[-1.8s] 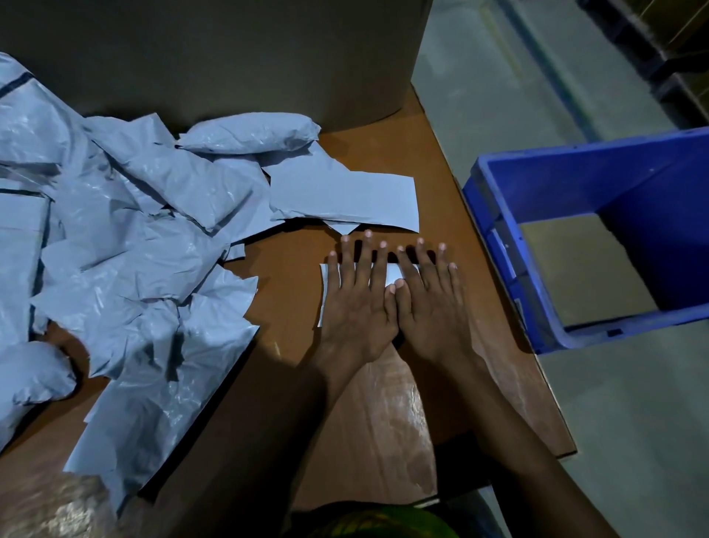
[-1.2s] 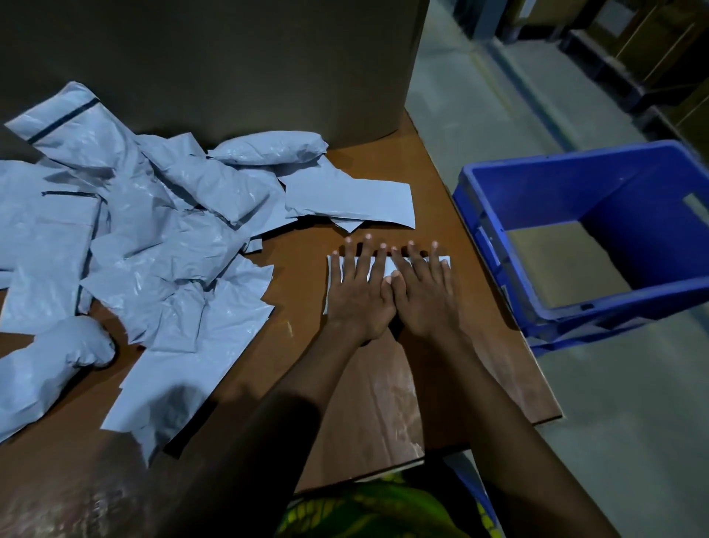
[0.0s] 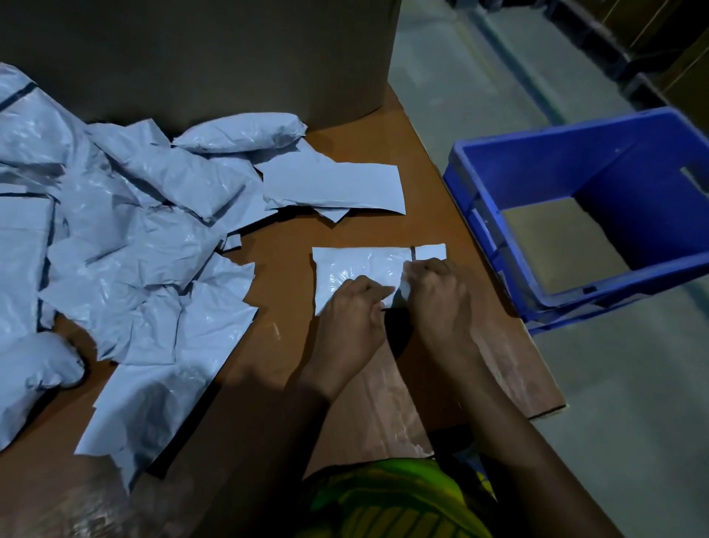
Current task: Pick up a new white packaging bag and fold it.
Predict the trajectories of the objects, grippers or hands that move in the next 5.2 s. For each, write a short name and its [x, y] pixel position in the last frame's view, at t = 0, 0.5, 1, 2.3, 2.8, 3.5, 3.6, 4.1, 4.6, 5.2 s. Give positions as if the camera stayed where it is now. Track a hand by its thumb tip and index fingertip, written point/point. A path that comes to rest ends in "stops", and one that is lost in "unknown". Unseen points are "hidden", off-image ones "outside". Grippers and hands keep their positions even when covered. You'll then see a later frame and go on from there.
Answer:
white packaging bag with black stripe: [380, 276] [380, 274] [381, 277] [380, 278] [390, 278] [394, 288] [390, 286] stops
left hand: [372, 304]/[391, 288] [362, 290]/[370, 268] [326, 323]/[331, 300] [373, 288]/[362, 253] [345, 312]/[341, 261] [369, 271]/[355, 240] [388, 282]/[376, 246] [384, 284]/[374, 248] [388, 289]/[376, 251] [409, 288]/[407, 275]
right hand: [419, 290]/[415, 289] [411, 283]/[404, 271] [366, 312]/[371, 279] [384, 283]/[394, 251] [439, 307]/[447, 267] [415, 271]/[417, 243] [397, 279]/[400, 247] [401, 280]/[398, 248] [399, 286]/[399, 251] [431, 299]/[427, 280]

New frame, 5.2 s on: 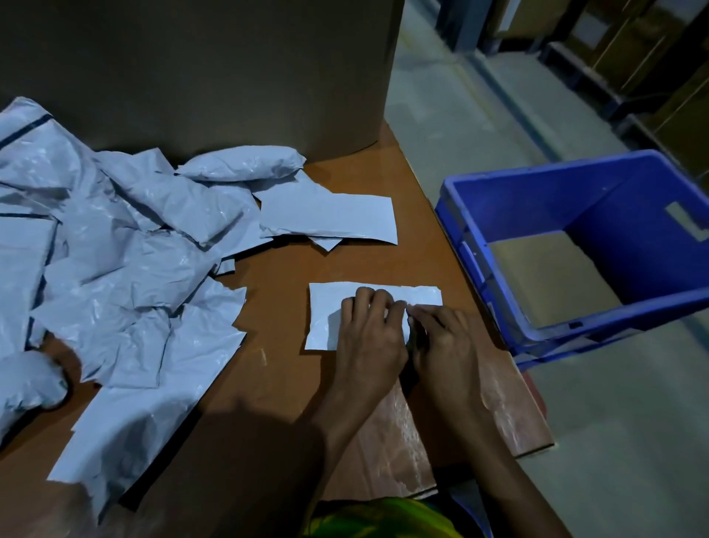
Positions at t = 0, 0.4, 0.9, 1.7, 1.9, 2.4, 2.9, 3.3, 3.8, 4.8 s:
left hand: [396, 318]/[395, 306] [385, 349]/[389, 316] [343, 338]/[369, 321] [368, 317]/[364, 278] [369, 318]/[360, 283] [370, 315]/[362, 279] [340, 305]/[336, 272] [341, 305]/[339, 273] [329, 336]/[319, 292] [338, 305]/[334, 283]
right hand: [419, 329]/[415, 311] [425, 305]/[421, 296] [403, 344]/[400, 330] [386, 313]/[388, 280] [384, 313]/[387, 278] [383, 306]/[385, 275] [385, 290]/[396, 269] [381, 294]/[394, 265] [412, 356]/[438, 304] [418, 310]/[421, 288]

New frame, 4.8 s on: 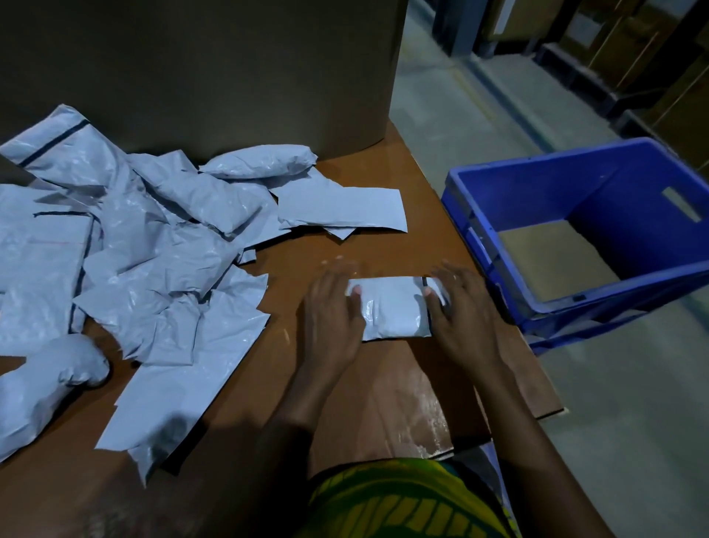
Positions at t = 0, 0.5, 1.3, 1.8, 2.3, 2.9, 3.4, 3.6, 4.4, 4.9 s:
left hand: [356, 285]/[351, 266] [373, 308]/[349, 274] [386, 320]/[380, 282] [387, 317]/[380, 281] [359, 314]/[355, 300] [369, 312]/[371, 298] [373, 316]/[378, 314] [377, 293]/[377, 269] [381, 311]/[377, 281] [363, 323]/[363, 307]
right hand: [431, 288]/[432, 268] [400, 306]/[406, 277] [406, 316]/[407, 282] [415, 315]/[416, 296] [408, 322]/[408, 323] [397, 311]/[401, 310] [410, 299]/[407, 292] [404, 300]/[406, 279] [399, 311]/[403, 281] [411, 325]/[413, 315]

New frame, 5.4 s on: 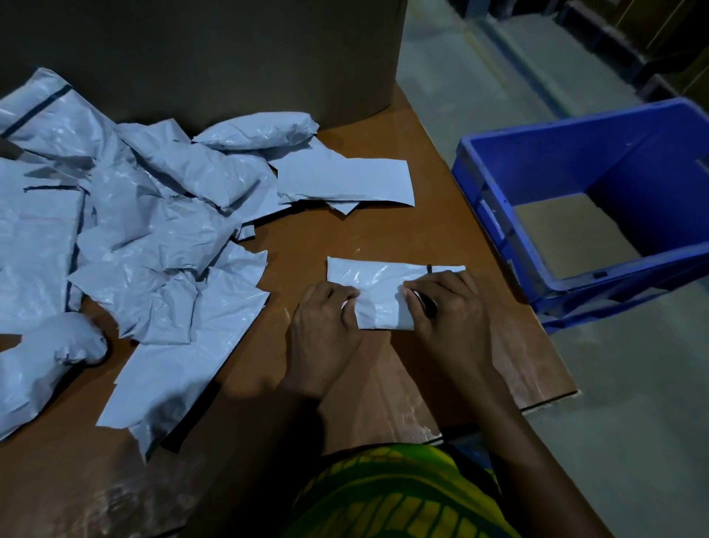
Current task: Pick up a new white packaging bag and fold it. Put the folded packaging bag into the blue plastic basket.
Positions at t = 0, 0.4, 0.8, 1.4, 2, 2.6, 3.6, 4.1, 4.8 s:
white packaging bag with black stripe: [394, 295] [396, 296] [398, 296] [399, 296] [398, 297] [412, 281] [547, 225] [528, 248] [538, 244]
left hand: [350, 301]/[354, 291] [326, 290]/[330, 281] [358, 285]/[368, 271] [386, 296]/[383, 258] [368, 299]/[343, 260] [377, 273]/[366, 241] [515, 197]/[524, 199] [522, 201]/[528, 203] [533, 205]/[535, 201]
right hand: [413, 292]/[414, 286] [356, 287]/[353, 272] [393, 292]/[381, 265] [400, 289]/[406, 255] [423, 304]/[450, 264] [458, 281]/[466, 248] [574, 237]/[579, 228] unknown

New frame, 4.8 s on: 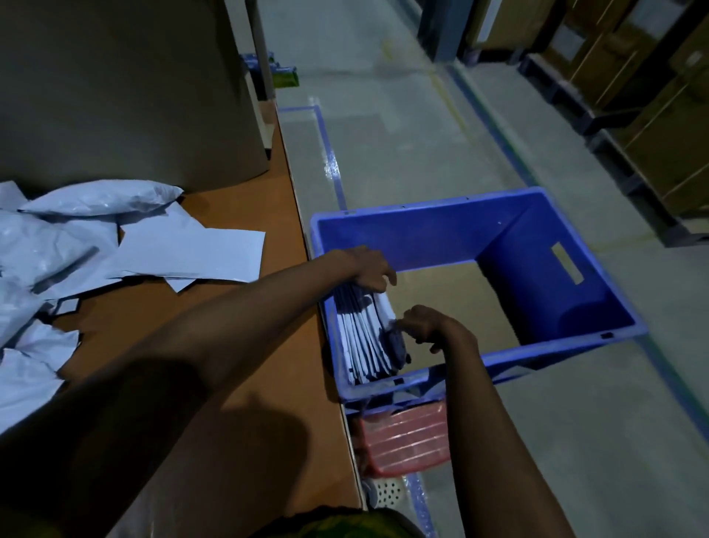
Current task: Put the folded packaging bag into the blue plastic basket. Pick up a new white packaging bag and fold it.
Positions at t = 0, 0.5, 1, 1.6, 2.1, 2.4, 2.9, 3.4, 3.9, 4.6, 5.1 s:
white packaging bag with black stripe: [389, 325] [367, 321] stops
flat white packaging bag: [188, 253] [188, 253] [188, 253] [193, 252] [167, 287] [197, 355] [213, 346] [217, 342] [218, 347] [214, 344] [208, 346]
left hand: [384, 286]/[395, 278] [271, 279]/[284, 254] [117, 316]/[124, 290] [114, 282]/[131, 259] [56, 303]/[84, 287] [90, 413]/[130, 381] [194, 356]/[186, 315] [202, 351]/[198, 310] [201, 361]/[197, 319] [134, 364]/[109, 329] [128, 357]/[126, 322]
right hand: [391, 321]/[405, 331] [339, 296]/[334, 281] [179, 313]/[172, 295] [225, 289]/[217, 264] [240, 292]/[227, 280] [253, 402]/[241, 380] [200, 358]/[217, 320] [206, 348]/[225, 313] [204, 358]/[225, 320] [144, 360]/[151, 326] [154, 350]/[159, 315]

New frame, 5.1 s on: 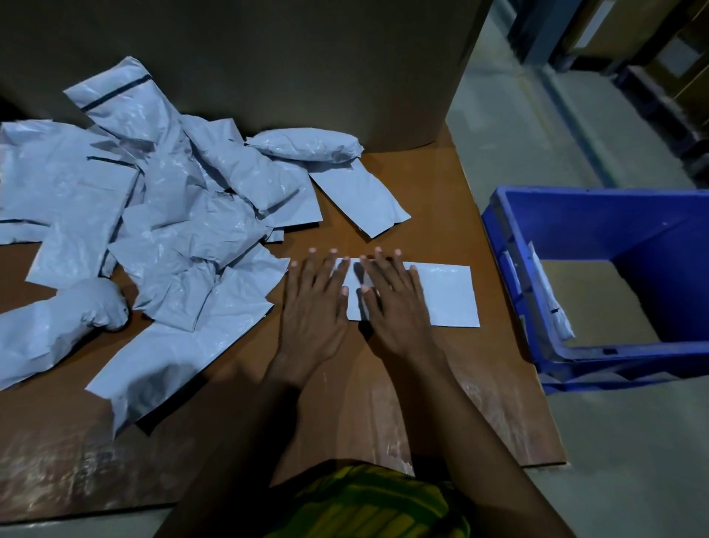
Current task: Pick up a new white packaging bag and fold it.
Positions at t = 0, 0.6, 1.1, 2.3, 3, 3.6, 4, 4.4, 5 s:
flat white packaging bag: [403, 293] [398, 290] [402, 289] [399, 288] [399, 290] [398, 291] [410, 301] [403, 309] [404, 309]
left hand: [345, 288]/[343, 257] [374, 295]/[366, 260] [368, 274]/[365, 247] [386, 308]/[392, 293] [373, 305]/[378, 284] [375, 328]/[375, 309] [381, 265]/[384, 256] [387, 297]/[381, 274] [387, 313]/[384, 279]
right hand: [366, 287]/[366, 257] [406, 294]/[417, 262] [379, 283]/[381, 256] [421, 294]/[422, 284] [418, 301]/[421, 283] [436, 317]/[431, 313] [464, 256]/[457, 254] [409, 295]/[411, 277] [402, 303]/[409, 270]

